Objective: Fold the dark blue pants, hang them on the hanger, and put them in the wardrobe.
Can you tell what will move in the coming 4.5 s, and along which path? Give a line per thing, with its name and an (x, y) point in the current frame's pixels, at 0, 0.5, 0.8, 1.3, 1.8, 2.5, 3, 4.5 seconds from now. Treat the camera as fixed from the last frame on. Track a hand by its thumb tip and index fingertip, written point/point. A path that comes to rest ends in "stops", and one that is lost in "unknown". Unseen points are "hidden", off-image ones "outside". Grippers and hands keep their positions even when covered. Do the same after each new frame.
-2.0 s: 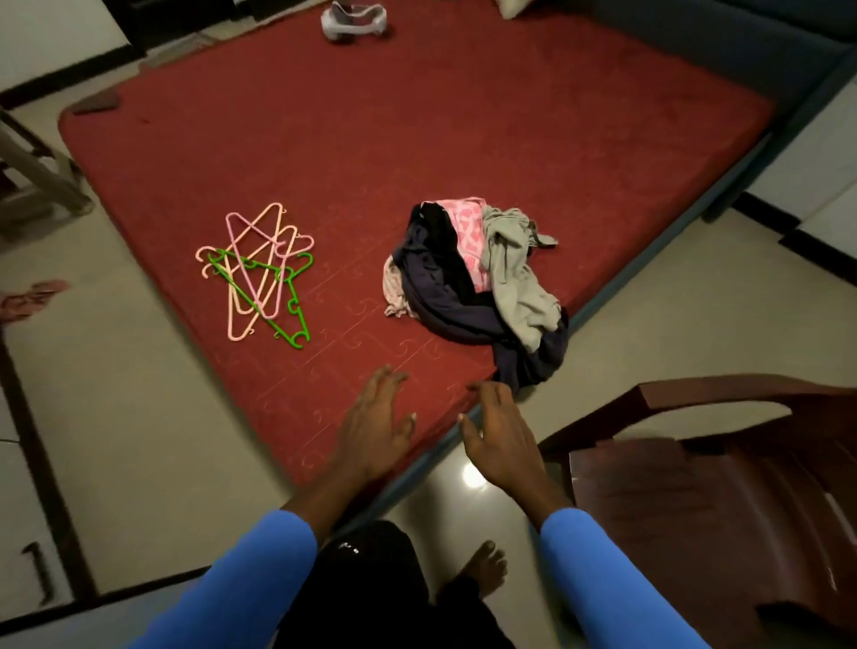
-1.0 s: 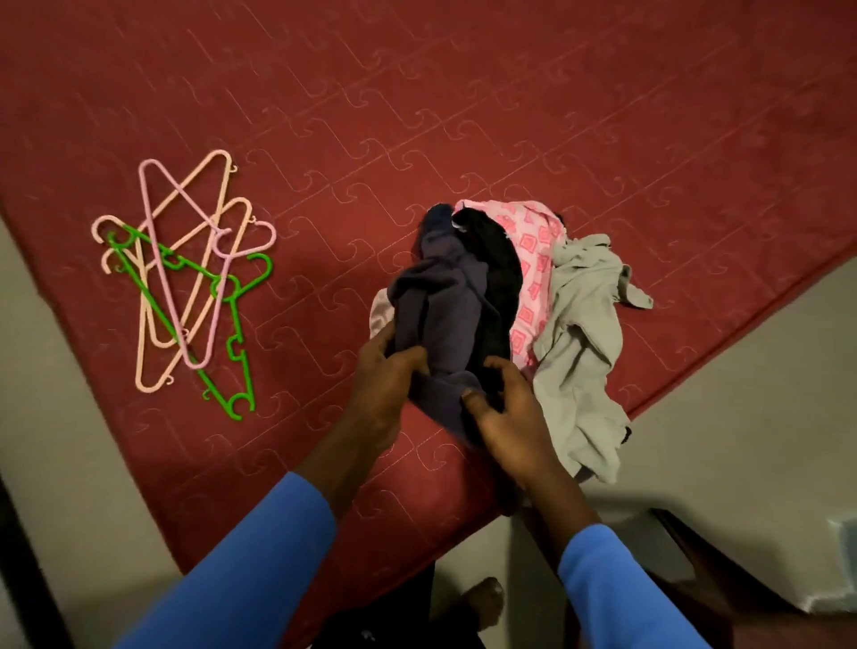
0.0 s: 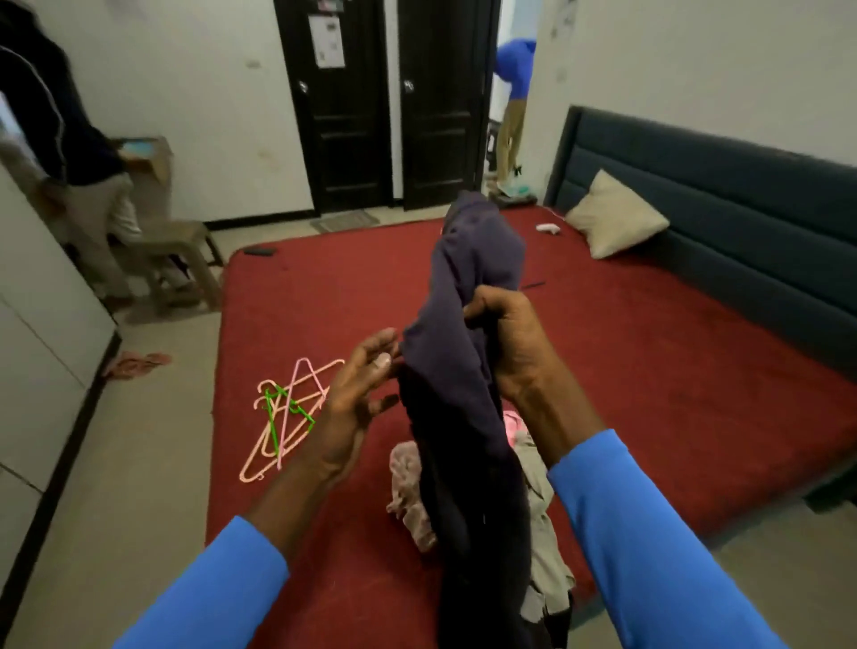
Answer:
dark blue pants: (466, 415) (134, 560) outside outside outside outside outside outside
left hand: (398, 366)/(400, 337) (133, 385)/(183, 341) outside outside outside (98, 589)/(73, 513) (32, 626)/(12, 556) outside
right hand: (462, 313)/(444, 302) (151, 202)/(133, 207) (26, 370)/(1, 335) outside outside (184, 296)/(146, 284) (251, 298)/(231, 287) (180, 410)/(230, 402)

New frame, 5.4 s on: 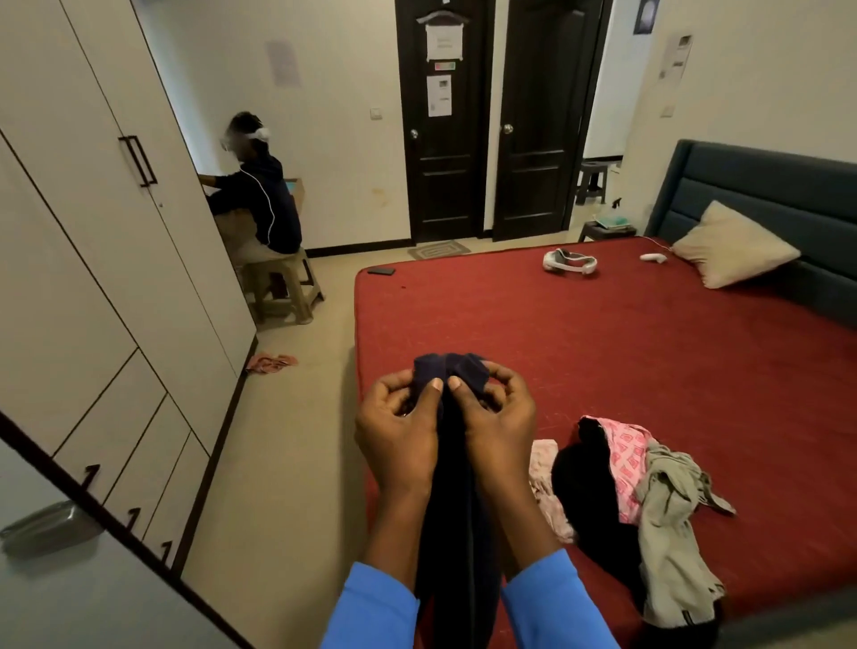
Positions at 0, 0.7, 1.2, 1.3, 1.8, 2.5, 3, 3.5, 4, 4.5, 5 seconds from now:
dark blue pants: (453, 522) (459, 542) (436, 540) (438, 546) (396, 543) (326, 596) (353, 553) (365, 514) (425, 484) (426, 501) (514, 525)
left hand: (435, 385)/(415, 376) (442, 405)/(435, 401) (427, 414)/(421, 389) (442, 435)/(432, 399) (407, 414)/(396, 383) (367, 396)/(352, 323) (351, 502)/(366, 528) (272, 493)/(274, 507) (388, 460)/(438, 478) (347, 457)/(352, 463) (424, 507)/(422, 476)
right hand: (456, 383)/(476, 366) (452, 394)/(449, 390) (506, 378)/(479, 396) (513, 372)/(486, 394) (532, 342)/(509, 367) (376, 413)/(357, 366) (396, 345)/(409, 312) (557, 342)/(560, 319) (523, 315)/(518, 295) (614, 362)/(613, 350) (716, 300)/(737, 299)

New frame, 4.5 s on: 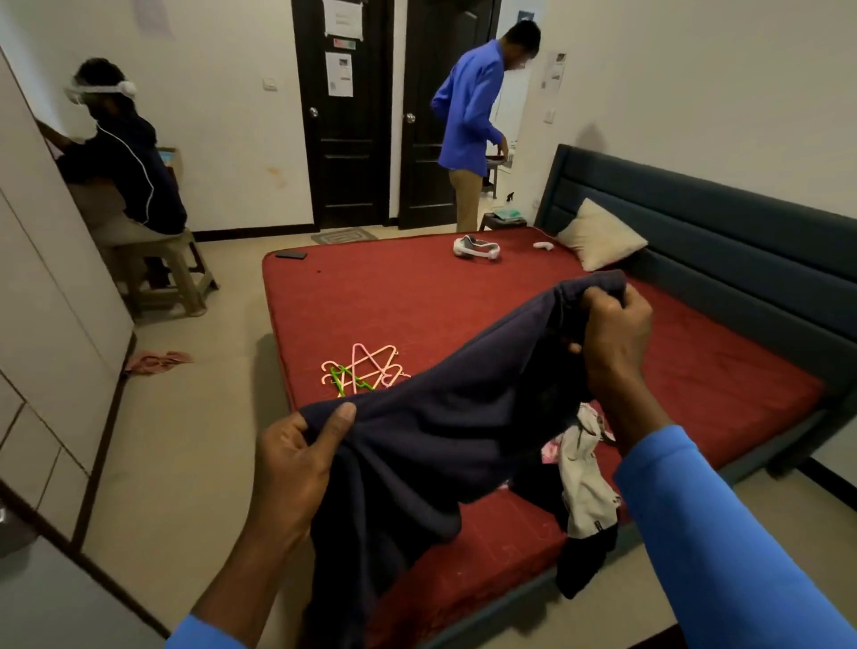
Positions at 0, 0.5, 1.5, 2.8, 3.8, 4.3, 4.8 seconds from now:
dark blue pants: (435, 435) (522, 436) (686, 494) (431, 423) (447, 447) (449, 465) (451, 469)
left hand: (350, 408)/(354, 414) (440, 437)/(437, 409) (579, 473)/(550, 473) (378, 414)/(377, 411) (440, 520)/(440, 529) (435, 543)/(438, 544) (438, 576)/(428, 562)
right hand: (584, 299)/(581, 290) (658, 244)/(668, 245) (732, 257)/(734, 249) (431, 376)/(441, 362) (493, 525)/(496, 524) (505, 517)/(504, 534) (507, 547)/(510, 537)

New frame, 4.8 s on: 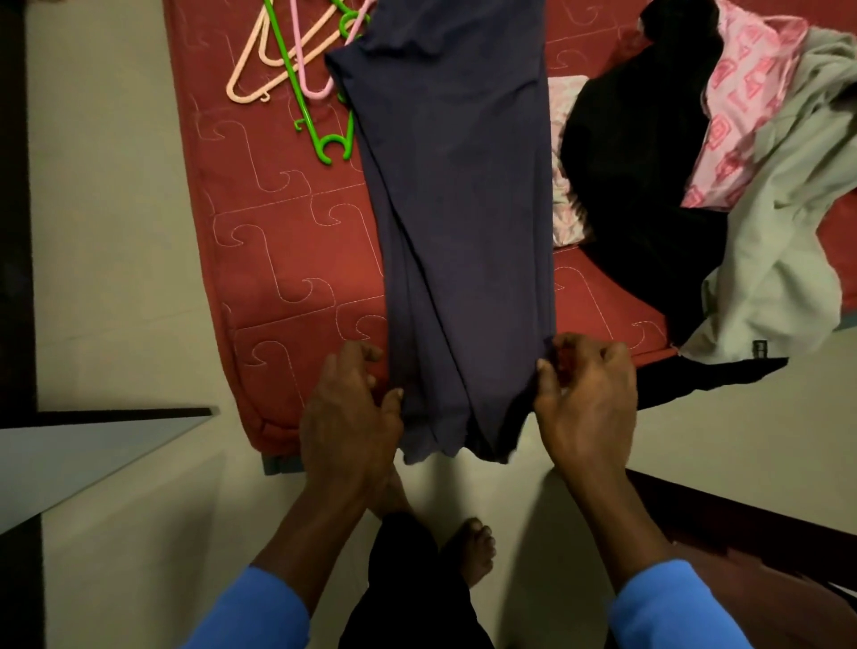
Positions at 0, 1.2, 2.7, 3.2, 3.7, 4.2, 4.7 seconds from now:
dark blue pants: (462, 187) (473, 210) (458, 156) (448, 153) (454, 148) (460, 142) (461, 140)
left hand: (397, 384)/(381, 360) (426, 362)/(429, 369) (414, 121)/(397, 126) (348, 118)/(349, 128) (345, 119)/(345, 124) (359, 113)/(352, 123) (389, 160)/(371, 183)
right hand: (549, 359)/(559, 341) (554, 347)/(537, 347) (502, 150)/(524, 119) (500, 152)/(526, 120) (561, 106)/(562, 123) (565, 94)/(566, 108) (525, 163)/(544, 174)

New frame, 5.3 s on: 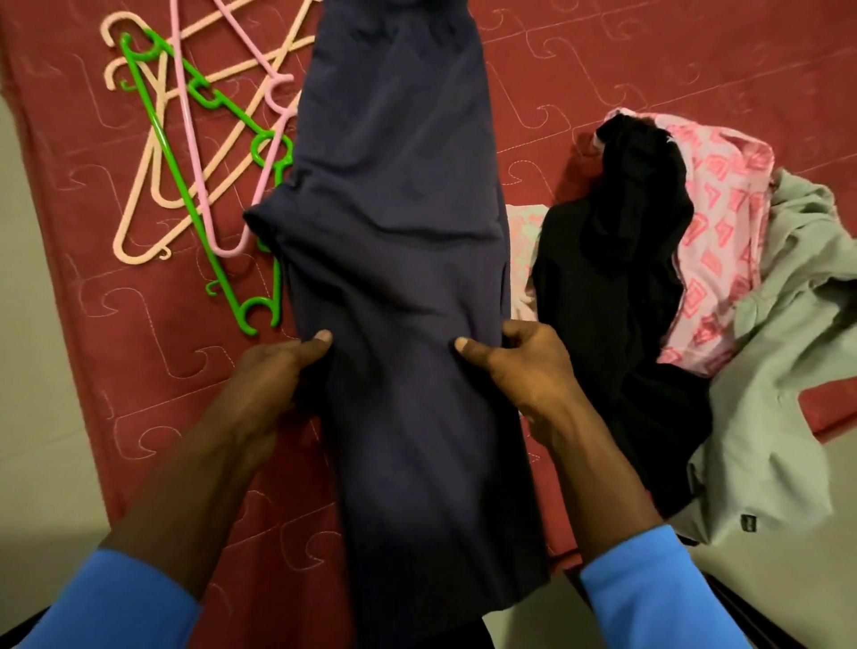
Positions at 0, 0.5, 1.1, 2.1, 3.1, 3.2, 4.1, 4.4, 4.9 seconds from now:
dark blue pants: (404, 321) (411, 324) hidden hidden (204, 602) (255, 352) (334, 298) (341, 300) (333, 308)
left hand: (336, 334)/(343, 347) (252, 312)/(298, 315) unknown
right hand: (453, 338)/(469, 348) (570, 258)/(531, 263) unknown

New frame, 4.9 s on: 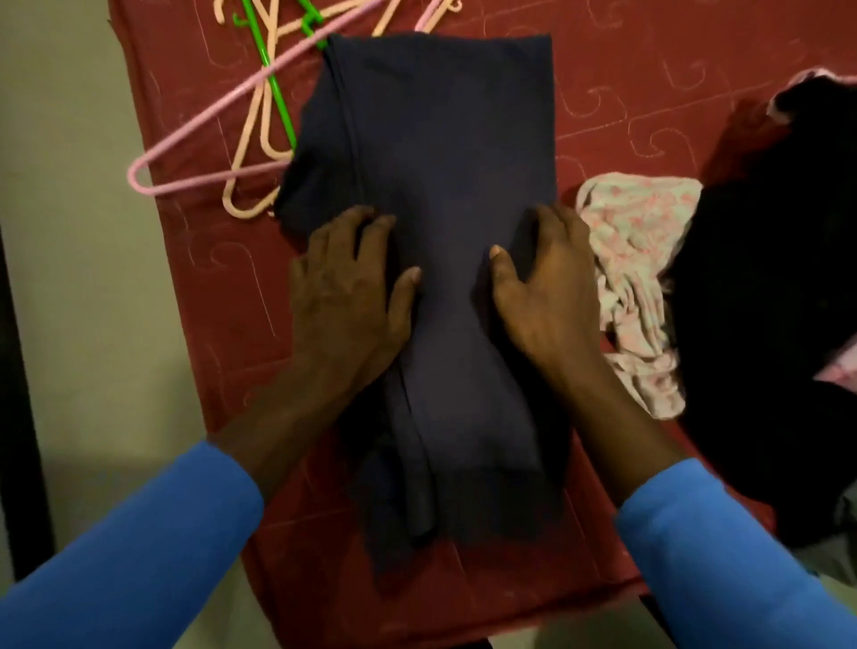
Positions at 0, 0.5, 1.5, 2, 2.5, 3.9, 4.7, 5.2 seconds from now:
dark blue pants: (449, 281) (448, 315) (452, 341) (431, 302) (427, 296) (420, 330) (430, 344) (430, 364)
pink plastic hanger: (274, 100) (274, 100) (274, 100) (274, 100) (274, 100) (303, 99) (440, 148) (452, 258)
left hand: (412, 271)/(383, 225) (494, 497)/(442, 469) (398, 363)/(380, 400) (388, 285)/(361, 317) (408, 98)/(382, 27) (316, 134)/(328, 126) (414, 74)/(421, 87) (411, 202)/(417, 212)
right hand: (497, 247)/(541, 208) (546, 489)/(558, 491) (488, 468)/(532, 411) (383, 427)/(443, 348) (410, 313)/(468, 250) (467, 306)/(497, 267) (481, 311)/(525, 272) (489, 320)/(476, 275)

